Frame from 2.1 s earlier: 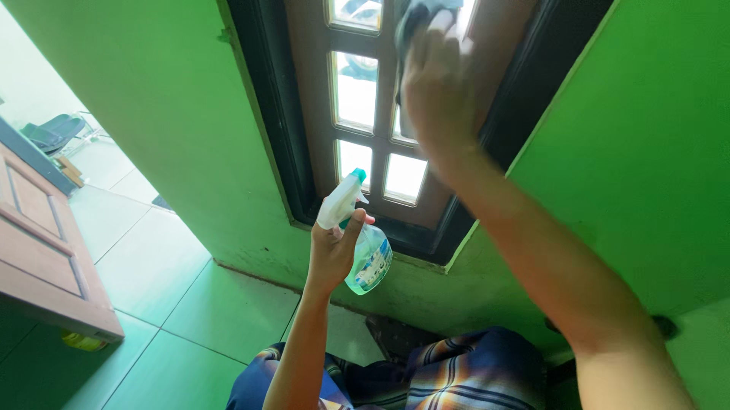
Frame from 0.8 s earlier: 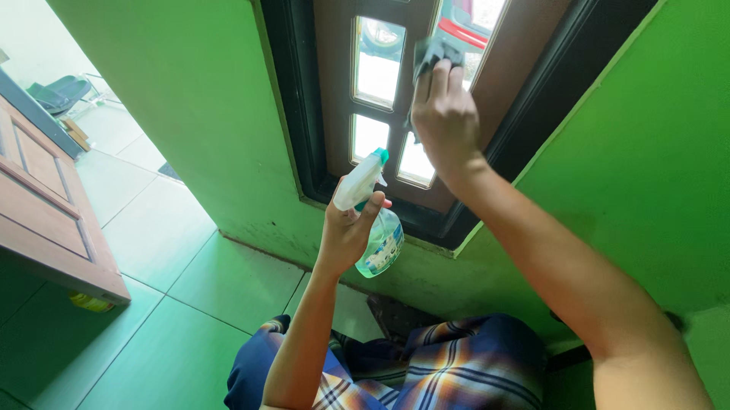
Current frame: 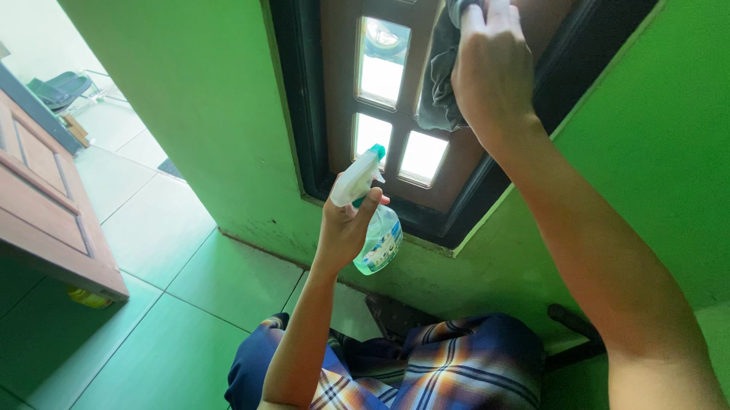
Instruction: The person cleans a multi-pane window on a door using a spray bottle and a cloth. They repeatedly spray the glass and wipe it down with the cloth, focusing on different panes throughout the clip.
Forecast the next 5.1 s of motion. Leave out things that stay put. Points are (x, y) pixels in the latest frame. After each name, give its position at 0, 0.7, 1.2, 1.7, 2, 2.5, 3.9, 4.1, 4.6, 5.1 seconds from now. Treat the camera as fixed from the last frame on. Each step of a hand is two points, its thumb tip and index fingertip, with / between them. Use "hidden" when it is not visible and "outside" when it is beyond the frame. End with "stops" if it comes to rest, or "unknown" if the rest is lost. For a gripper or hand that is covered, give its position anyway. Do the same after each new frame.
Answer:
gray cleaning cloth: (441, 68) (417, 111) (412, 117) (425, 110) (445, 62) (424, 85) (411, 202) (411, 199) (422, 210) (427, 212)
right hand: (472, 47)/(473, 39) (426, 122)/(429, 111) (422, 118)/(425, 108) (437, 110)/(440, 104) (476, 45)/(479, 39) (439, 80)/(446, 76) (416, 209)/(414, 180) (415, 210)/(415, 182) (424, 215)/(422, 196) (436, 207)/(421, 188)

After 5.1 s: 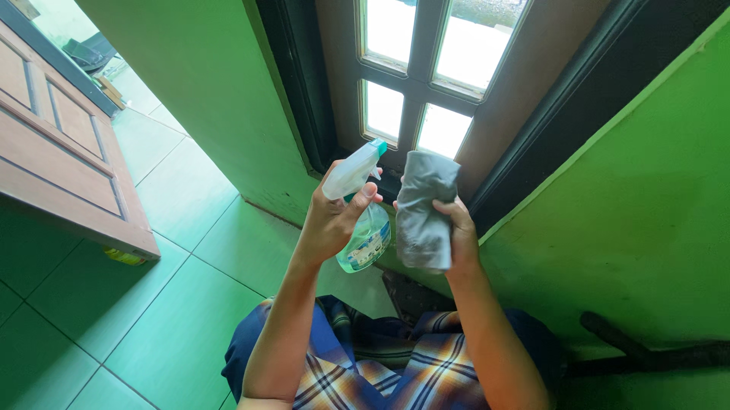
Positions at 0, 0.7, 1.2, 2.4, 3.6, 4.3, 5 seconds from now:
clear spray bottle with teal nozzle: (360, 211) (372, 233) (372, 233) (346, 222) (341, 225) stops
gray cleaning cloth: (425, 210) (427, 181) (424, 180) hidden outside outside (441, 29)
left hand: (374, 189)/(373, 166) (398, 223)/(405, 211) (394, 219)/(403, 204) (368, 205)/(370, 177) (361, 204)/(367, 179) (353, 200)/(362, 168) (354, 198)/(364, 168)
right hand: (435, 206)/(422, 179) (440, 196)/(430, 182) (434, 194)/(413, 189) outside (462, 38)/(470, 17) (439, 23)/(457, 8) (434, 68)/(439, 60)

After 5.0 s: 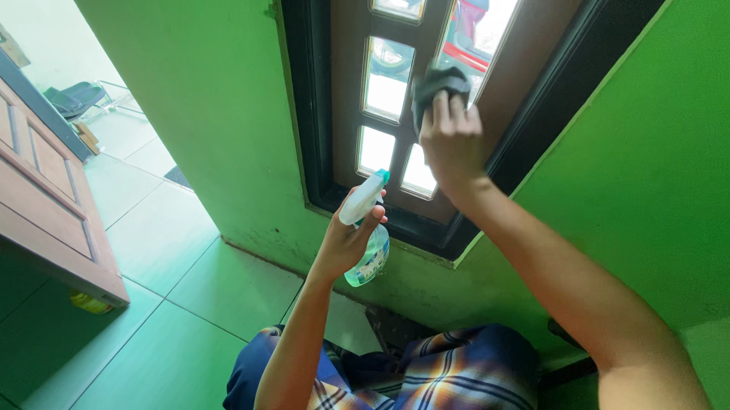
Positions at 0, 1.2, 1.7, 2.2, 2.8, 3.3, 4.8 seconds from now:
gray cleaning cloth: (438, 89) (438, 92) (441, 65) (425, 110) (420, 114) (435, 78) (427, 102)
left hand: (381, 208)/(384, 187) (388, 211)/(389, 193) (387, 212)/(390, 194) (383, 209)/(385, 191) (380, 211)/(383, 190) (379, 211)/(383, 191) (364, 201)/(370, 188)
right hand: (433, 115)/(437, 110) (432, 126)/(438, 116) (460, 36)/(466, 41) (430, 111)/(438, 108) (434, 118)/(436, 101) (462, 43)/(474, 30) (440, 78)/(445, 67)

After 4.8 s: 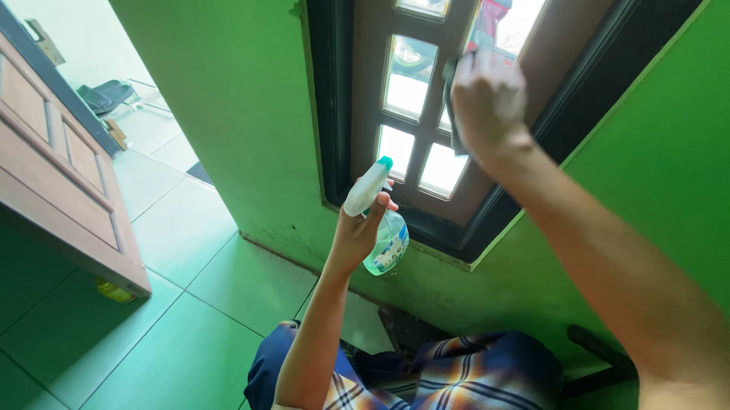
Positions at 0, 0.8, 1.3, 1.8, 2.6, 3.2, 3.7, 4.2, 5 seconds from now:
clear spray bottle with teal nozzle: (380, 219) (386, 222) (394, 228) (389, 219) (387, 220) (383, 217) (379, 216) (376, 227) (384, 227)
gray cleaning cloth: (453, 97) (466, 48) (442, 122) (446, 112) (461, 94) (452, 110) (451, 102) (447, 198) (422, 213)
left hand: (386, 194)/(391, 182) (397, 197)/(400, 183) (409, 206)/(410, 188) (399, 200)/(403, 192) (396, 200)/(402, 209) (393, 201)/(396, 189) (389, 201)/(393, 188) (390, 206)/(395, 187) (398, 206)/(406, 199)
right hand: (469, 72)/(474, 61) (479, 46)/(487, 30) (458, 127)/(458, 111) (459, 114)/(463, 103) (478, 71)/(485, 62) (463, 91)/(472, 84) (464, 87)/(475, 72) (448, 170)/(431, 166) (433, 217)/(426, 198)

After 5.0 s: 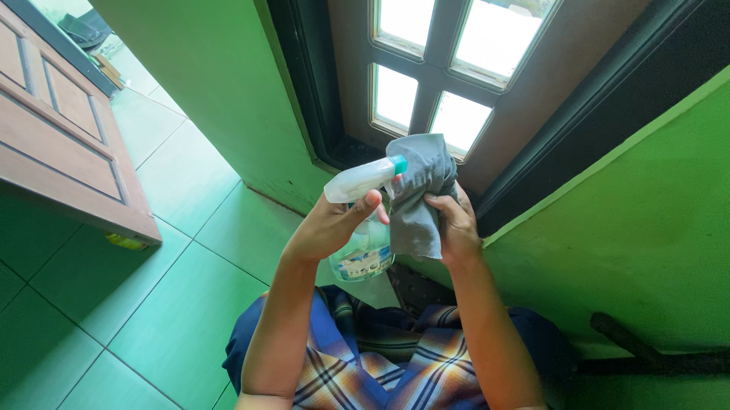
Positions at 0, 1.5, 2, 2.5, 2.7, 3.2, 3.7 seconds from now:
clear spray bottle with teal nozzle: (362, 221) (343, 207) (342, 210) stops
gray cleaning cloth: (420, 194) (444, 205) (435, 210) (470, 144) (529, 48) (476, 22) (457, 9)
left hand: (377, 196)/(394, 181) (362, 180)/(360, 162) (371, 195)/(375, 166) (366, 194)/(374, 162) (366, 195)/(377, 164) (367, 191)/(377, 167) (366, 192)/(373, 168)
right hand: (434, 199)/(426, 173) (447, 201)/(448, 183) (438, 206)/(437, 185) (453, 171)/(470, 140) (521, 67)/(552, 7) (464, 79)/(472, 29) (490, 26)/outside

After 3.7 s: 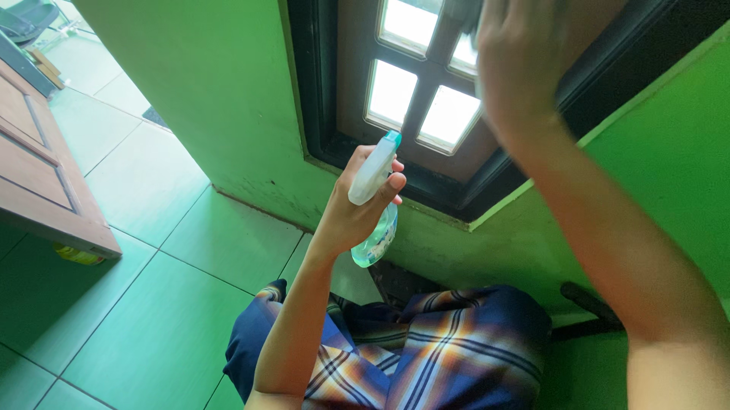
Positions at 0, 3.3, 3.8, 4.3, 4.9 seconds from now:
clear spray bottle with teal nozzle: (374, 202) (379, 209) (374, 215) (391, 215) (387, 191)
gray cleaning cloth: (465, 16) (465, 51) (448, 153) (426, 187) (428, 189)
left hand: (402, 178)/(397, 158) (404, 187)/(398, 165) (401, 195)/(401, 162) (427, 198)/(427, 179) (407, 162)/(400, 154)
right hand: (493, 32)/(503, 1) (488, 53)/(484, 24) (460, 143)/(439, 133) (478, 163)/(427, 165) (451, 186)/(427, 168)

